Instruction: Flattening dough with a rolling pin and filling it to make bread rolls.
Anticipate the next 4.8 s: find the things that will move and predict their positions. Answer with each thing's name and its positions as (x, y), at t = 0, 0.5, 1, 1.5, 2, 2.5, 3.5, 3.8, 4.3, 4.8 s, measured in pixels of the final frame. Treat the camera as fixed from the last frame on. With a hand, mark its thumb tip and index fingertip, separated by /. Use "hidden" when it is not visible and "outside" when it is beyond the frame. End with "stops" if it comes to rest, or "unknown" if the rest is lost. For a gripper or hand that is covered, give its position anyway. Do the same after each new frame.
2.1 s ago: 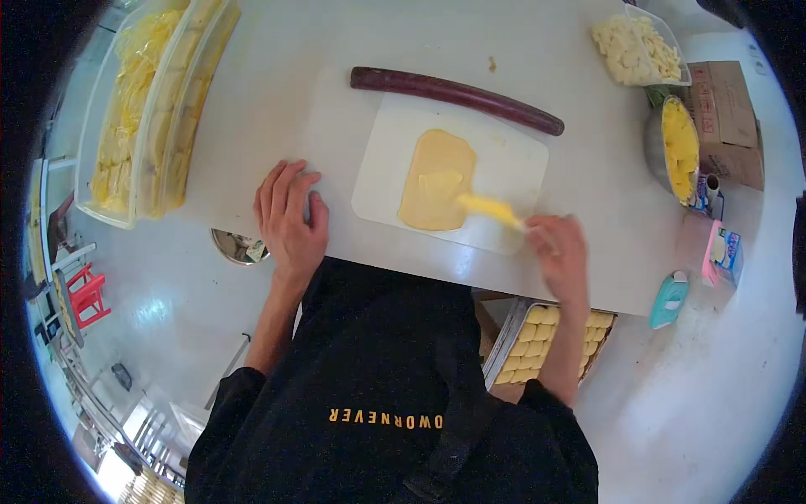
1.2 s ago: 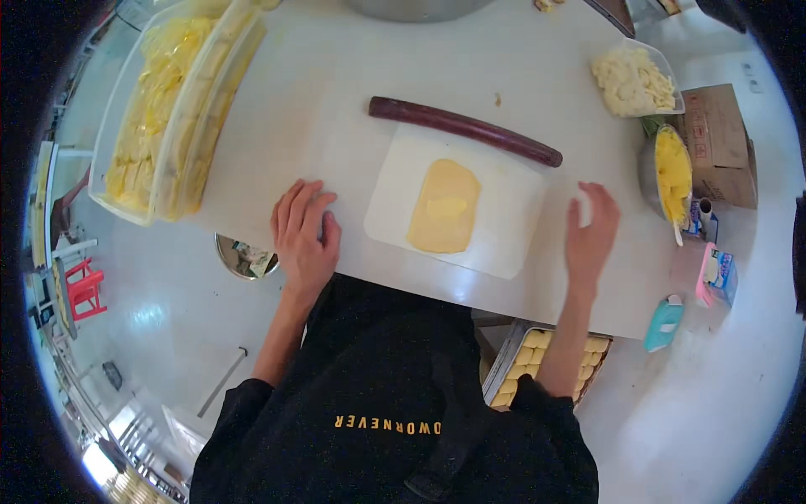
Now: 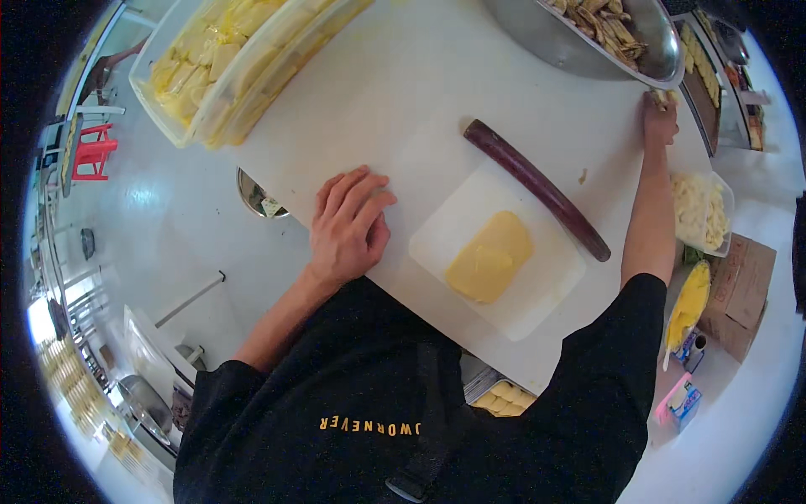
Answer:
piece of yellow dough: (490, 257) (490, 257) (490, 257) (501, 249) (495, 241) (499, 255) (496, 255) (500, 254) (490, 230) (524, 240)
banana and cheese filling portion: (660, 97) (675, 160) (495, 261) (495, 261) hidden hidden hidden hidden hidden hidden
left hand: (373, 213)/(386, 199) (375, 211)/(388, 198) (408, 242)/(424, 232) (460, 271)/(471, 258) (477, 253)/(489, 224) (470, 255)/(497, 242) (471, 270)/(485, 229) (486, 266)/(498, 218) (496, 282)/(507, 252) (519, 268)/(516, 238)
right hand: (644, 90)/(663, 98) (667, 166)/(673, 159) (497, 282)/(517, 263) (496, 289)/(500, 284) (514, 227)/(519, 216) (517, 277)/(519, 248) (480, 277)/(528, 255) (485, 269)/(530, 250) (580, 295)/(590, 263) (596, 256)/(591, 233)

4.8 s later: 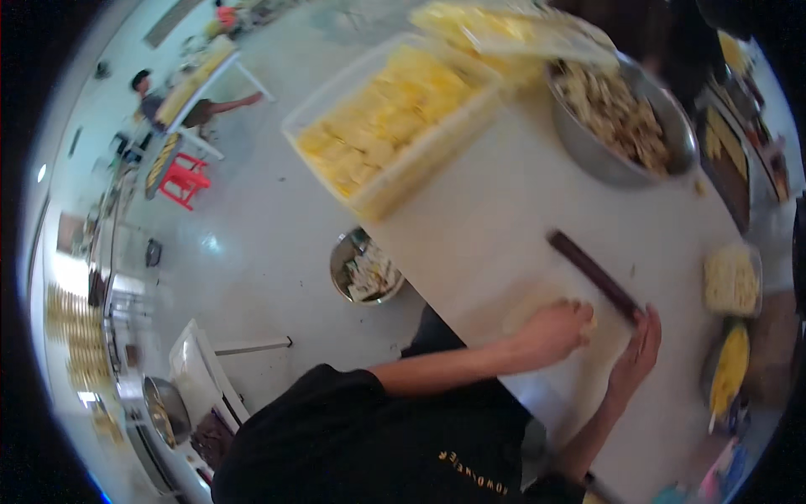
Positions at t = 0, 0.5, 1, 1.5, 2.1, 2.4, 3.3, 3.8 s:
dark red-brown rolling pin: (598, 277) (605, 286) (592, 327) (609, 298) (609, 298) (609, 298) (606, 293) (575, 352)
piece of yellow dough: (588, 323) (569, 334) (551, 345) (555, 337) (561, 349) (553, 358) stops
left hand: (584, 344)/(583, 320) (586, 352)/(600, 319) (575, 297)/(580, 263) (572, 322)/(590, 286) (549, 354)/(586, 322) (545, 367)/(558, 345) (582, 285)/(596, 269) (550, 343)/(554, 313)
right hand: (644, 328)/(639, 313) (613, 314)/(630, 294) (603, 328)/(619, 313) (578, 319)/(583, 321) (548, 375)/(552, 366) (577, 386)/(573, 382) (556, 326)/(585, 301) (604, 360)/(613, 343)

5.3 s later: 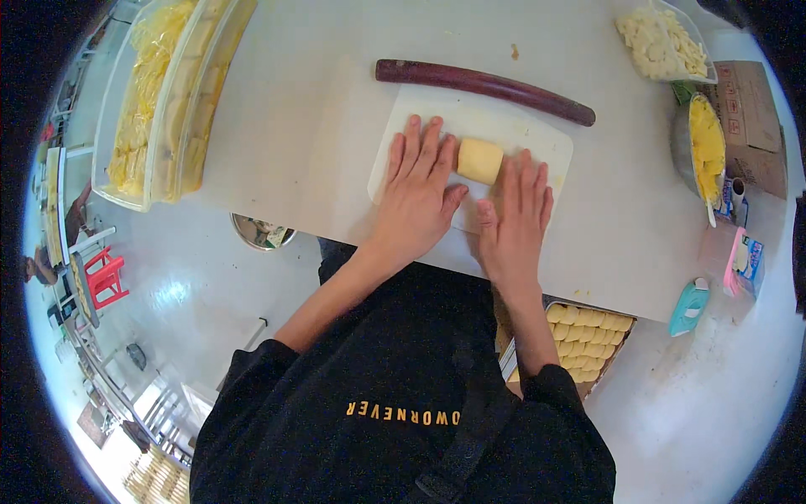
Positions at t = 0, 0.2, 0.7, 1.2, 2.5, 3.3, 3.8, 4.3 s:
piece of yellow dough: (479, 160) (478, 163) (470, 177) (545, 395) (475, 430) hidden hidden hidden
left hand: (461, 192)/(452, 142) (449, 190)/(453, 146) (454, 148)/(467, 147) (496, 217)/(507, 200) (486, 224)/(508, 216) (156, 206)/(144, 183) (177, 127)/(185, 93) (179, 125)/(181, 107)
right hand: (473, 198)/(510, 155) (477, 191)/(513, 149) (478, 207)/(508, 167) (546, 397)/(553, 390) (476, 430)/(482, 428) (549, 230)/(543, 210) (554, 237)/(551, 216) (556, 237)/(551, 214)

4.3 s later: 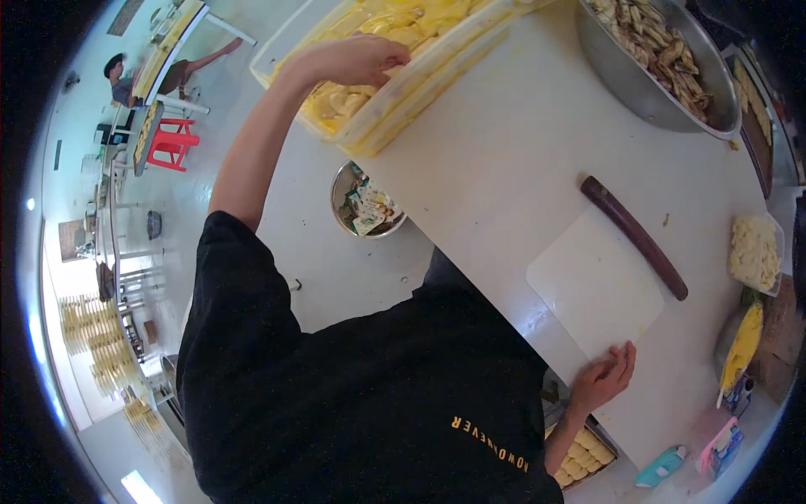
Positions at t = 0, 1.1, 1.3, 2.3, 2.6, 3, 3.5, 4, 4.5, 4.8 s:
dark red-brown rolling pin: (636, 236) (636, 236) (636, 236) (640, 237) (612, 273) (588, 285) (552, 321) (606, 255) (564, 313) (549, 325)
piece of yellow dough: (394, 69) (605, 279) (601, 285) (596, 287) (594, 287) (592, 287) (584, 292) (586, 290) (591, 289) (593, 288)
left hand: (385, 85)/(394, 69) (602, 261)/(590, 271) (608, 264)/(598, 270) (613, 239)/(620, 210) (587, 253)/(587, 230) (595, 245)/(598, 208) (512, 305)/(538, 274) (622, 206)/(627, 163) (564, 278)/(571, 239) (517, 315)/(534, 282)
right hand: (612, 366)/(618, 347) (598, 279)/(599, 269) (600, 283)/(600, 277) (580, 268)/(626, 244) (644, 294)/(673, 278) (645, 289)/(671, 275) (587, 361)/(608, 337) (674, 260)/(688, 244) (614, 337)/(625, 319) (598, 359)/(608, 336)

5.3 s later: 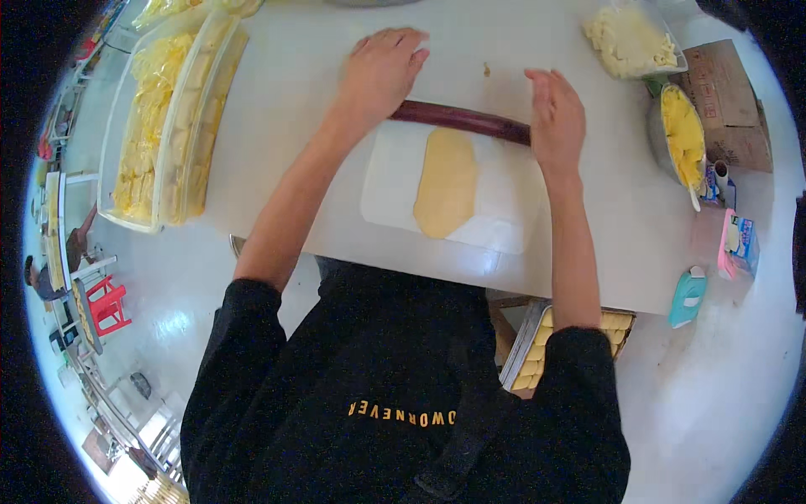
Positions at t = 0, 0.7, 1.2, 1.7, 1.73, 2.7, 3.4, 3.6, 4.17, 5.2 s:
white-handled spatula with yellow spread: (690, 185) (699, 183) (697, 180) (704, 185) (695, 185) (576, 178) (695, 191) stops
left hand: (434, 61)/(429, 38) (350, 141)/(362, 122) (325, 198)/(335, 180) (328, 200)/(336, 183) (329, 200)/(337, 183) (332, 200)/(337, 184) (343, 203)/(345, 187) (342, 206)/(342, 190) (349, 206)/(343, 191) (340, 203)/(341, 189)
right hand: (536, 89)/(540, 71) (703, 182)/(708, 182) (699, 184)/(704, 189) (714, 209)/(705, 205) (702, 208)/(694, 203) (602, 191)/(601, 184) (622, 144)/(623, 133) (569, 98)/(566, 82) outside (542, 89)/(557, 43)

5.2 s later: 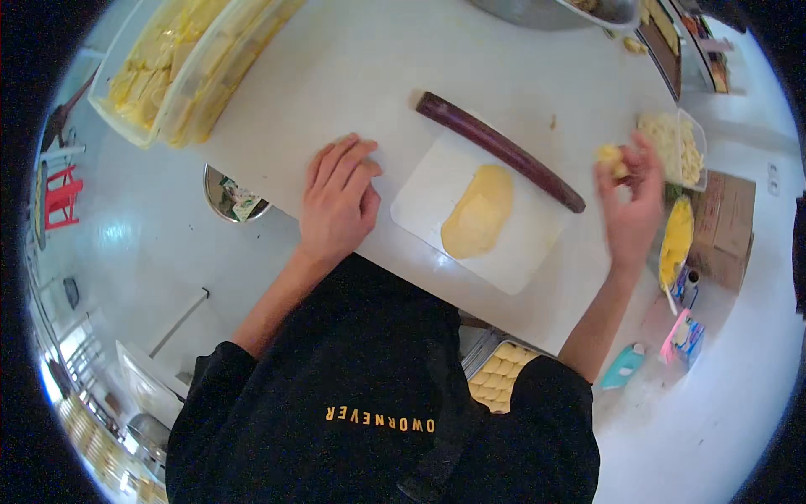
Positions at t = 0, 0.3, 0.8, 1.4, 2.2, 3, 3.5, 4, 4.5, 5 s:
piece of yellow dough: (479, 213) (479, 213) (479, 213) (479, 213) (479, 213) (480, 206) (483, 194) (485, 193) (479, 201) (476, 206)
banana and cheese filling portion: (612, 160) (479, 205) (476, 204) (477, 209) (477, 209) (479, 209) hidden hidden hidden hidden
left hand: (365, 187)/(374, 174) (373, 185)/(379, 173) (452, 215)/(473, 182) (456, 224)/(475, 197) (456, 225)/(480, 196) (445, 243)/(459, 222) (460, 193)/(462, 176) (481, 210)/(480, 173) (447, 201)/(472, 187) (443, 233)/(462, 189)
right hand: (600, 170)/(631, 140) (480, 223)/(500, 183) (488, 219)/(498, 202) (492, 222)/(499, 216) (494, 227)/(498, 218) (468, 252)/(478, 239) (510, 193)/(511, 182) (510, 183)/(518, 170) (501, 221)/(503, 193) (479, 230)/(506, 207)

